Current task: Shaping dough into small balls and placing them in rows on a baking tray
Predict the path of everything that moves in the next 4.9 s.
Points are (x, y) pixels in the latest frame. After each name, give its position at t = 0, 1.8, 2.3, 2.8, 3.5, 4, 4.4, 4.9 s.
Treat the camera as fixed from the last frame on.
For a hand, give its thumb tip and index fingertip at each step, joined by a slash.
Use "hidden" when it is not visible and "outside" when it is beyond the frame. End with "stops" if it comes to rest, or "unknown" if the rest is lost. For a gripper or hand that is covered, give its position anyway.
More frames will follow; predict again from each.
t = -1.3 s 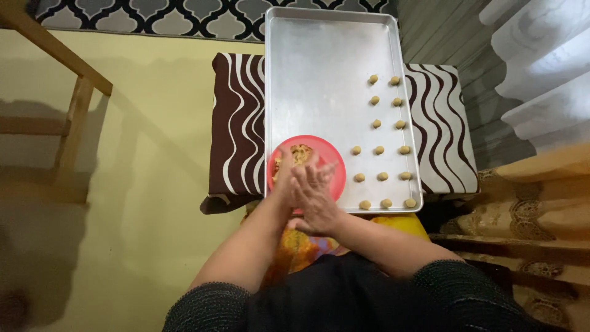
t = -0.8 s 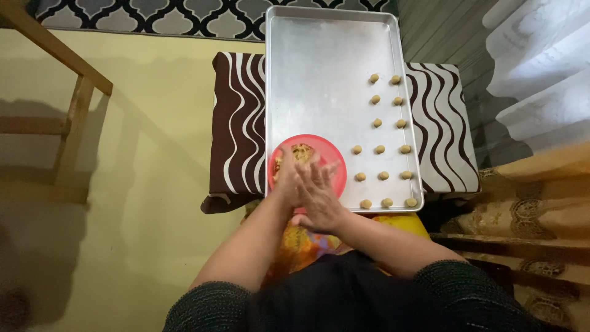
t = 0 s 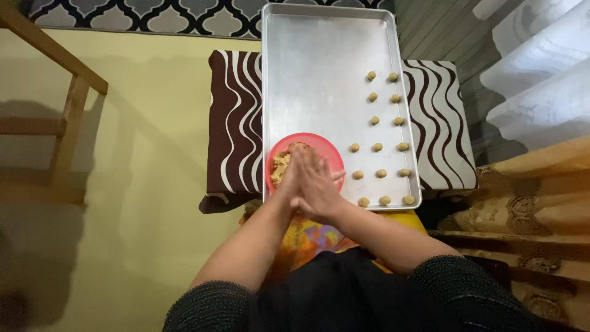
small dough ball: hidden hidden hidden (266, 172) (255, 159) (255, 164) (258, 169) hidden
left hand: (282, 154)/(315, 148) (323, 159)/(328, 150) (309, 159)/(323, 144) (242, 142)/(276, 143) (221, 137)/(261, 126) (257, 146)/(256, 126) (224, 145)/(264, 127) (278, 147)/(314, 152)
right hand: (288, 202)/(298, 153) (299, 182)/(323, 135) (300, 189)/(316, 144) (351, 179)/(350, 152) (342, 194)/(343, 181) (341, 193)/(341, 182) (340, 187)/(341, 174) (287, 168)/(290, 129)

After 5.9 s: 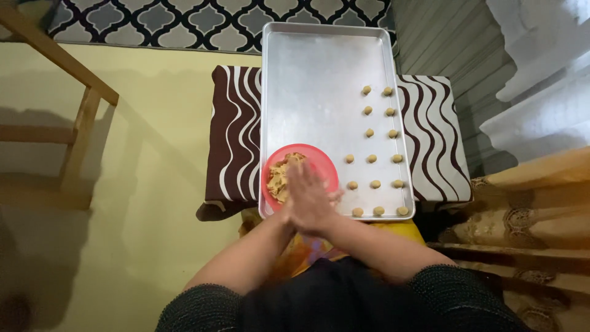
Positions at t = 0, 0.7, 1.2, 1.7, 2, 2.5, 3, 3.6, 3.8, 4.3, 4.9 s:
small dough ball: hidden (310, 193) (312, 193) (311, 194) (310, 194) hidden hidden (314, 192) (300, 178) (285, 175) (284, 176)
left hand: (289, 193)/(306, 167) (275, 160)/(312, 166) (277, 157)/(323, 164) (290, 164)/(321, 157) (279, 156)/(320, 160) (278, 158)/(318, 162) (289, 159)/(330, 172) (290, 156)/(325, 171) (286, 150)/(308, 155) (270, 154)/(297, 134) (265, 151)/(294, 137)
right hand: (283, 219)/(292, 167) (297, 201)/(311, 155) (298, 201)/(313, 159) (299, 200)/(315, 155) (302, 209)/(306, 158) (291, 219)/(294, 173) (293, 217)/(302, 169) (321, 181)/(330, 152) (358, 157)/(360, 152) (346, 166)/(350, 146) (346, 168)/(353, 152)

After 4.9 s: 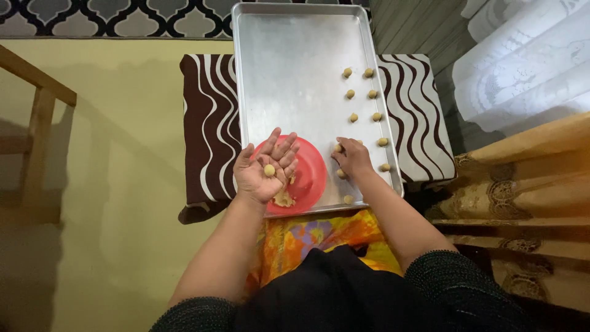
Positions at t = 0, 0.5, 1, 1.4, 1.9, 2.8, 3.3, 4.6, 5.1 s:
left hand: (247, 146)/(277, 128) (248, 144)/(278, 127) (250, 146)/(280, 129) (253, 146)/(281, 131) (254, 146)/(283, 132) (256, 144)/(284, 134) (260, 145)/(285, 135) (262, 145)/(287, 136) (236, 144)/(281, 139)
right hand: (332, 156)/(337, 139) (332, 154)/(335, 139) (353, 147)/(359, 130) (353, 152)/(361, 134) (353, 149)/(360, 131) (332, 151)/(333, 141) (340, 165)/(347, 149) (382, 165)/(382, 157) (351, 162)/(354, 151)

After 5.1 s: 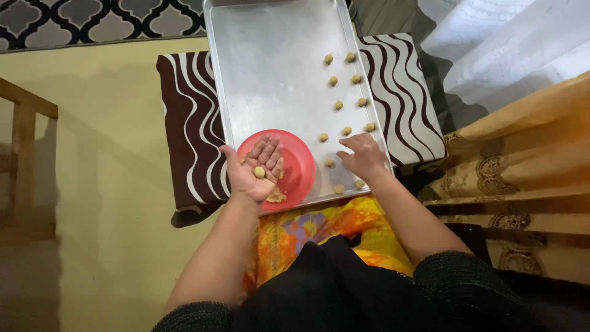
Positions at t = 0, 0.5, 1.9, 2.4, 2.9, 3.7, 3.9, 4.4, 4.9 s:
left hand: (218, 147)/(263, 137) (213, 149)/(260, 135) (288, 168)/(281, 136) (254, 158)/(282, 155) (250, 185)/(260, 154) (263, 156)/(293, 151) (236, 151)/(286, 144) (232, 149)/(278, 150) (243, 150)/(287, 147)
right hand: (339, 154)/(340, 142) (321, 147)/(324, 126) (249, 207)/(253, 150) (256, 217)/(260, 157) (260, 204)/(265, 152) (267, 182)/(282, 130) (263, 221)/(262, 164) stops

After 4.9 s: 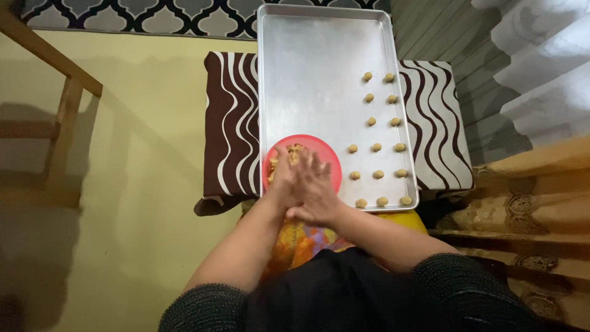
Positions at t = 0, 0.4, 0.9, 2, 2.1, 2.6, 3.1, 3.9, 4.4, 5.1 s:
left hand: (273, 148)/(314, 151) (281, 200)/(290, 154) (327, 167)/(312, 148) (272, 143)/(301, 148) (278, 148)/(323, 153) (282, 148)/(328, 160) (280, 143)/(329, 154) (273, 146)/(316, 154) (270, 150)/(310, 153) (285, 140)/(336, 152)
right hand: (283, 215)/(293, 159) (284, 212)/(298, 154) (278, 220)/(286, 165) (291, 205)/(307, 150) (302, 187)/(319, 139) (305, 186)/(321, 140) (302, 186)/(317, 142) (294, 196)/(304, 148) (293, 206)/(298, 158) (298, 183)/(317, 137)

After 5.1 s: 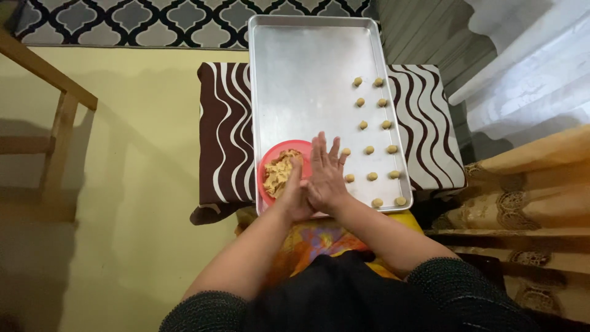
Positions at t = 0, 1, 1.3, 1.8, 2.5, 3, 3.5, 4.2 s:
small dough ball: hidden hidden hidden hidden hidden hidden (313, 180) (293, 186)
left hand: (280, 146)/(332, 155) (283, 152)/(321, 161) (269, 149)/(315, 155) (274, 152)/(315, 154) (279, 156)/(316, 160) (262, 150)/(306, 149) (261, 145)/(295, 162) (283, 152)/(308, 158)
right hand: (295, 187)/(313, 141) (293, 186)/(310, 142) (287, 216)/(292, 169) (288, 219)/(292, 172) (293, 193)/(304, 148) (290, 199)/(282, 181) (306, 187)/(304, 172) (293, 188)/(289, 177)

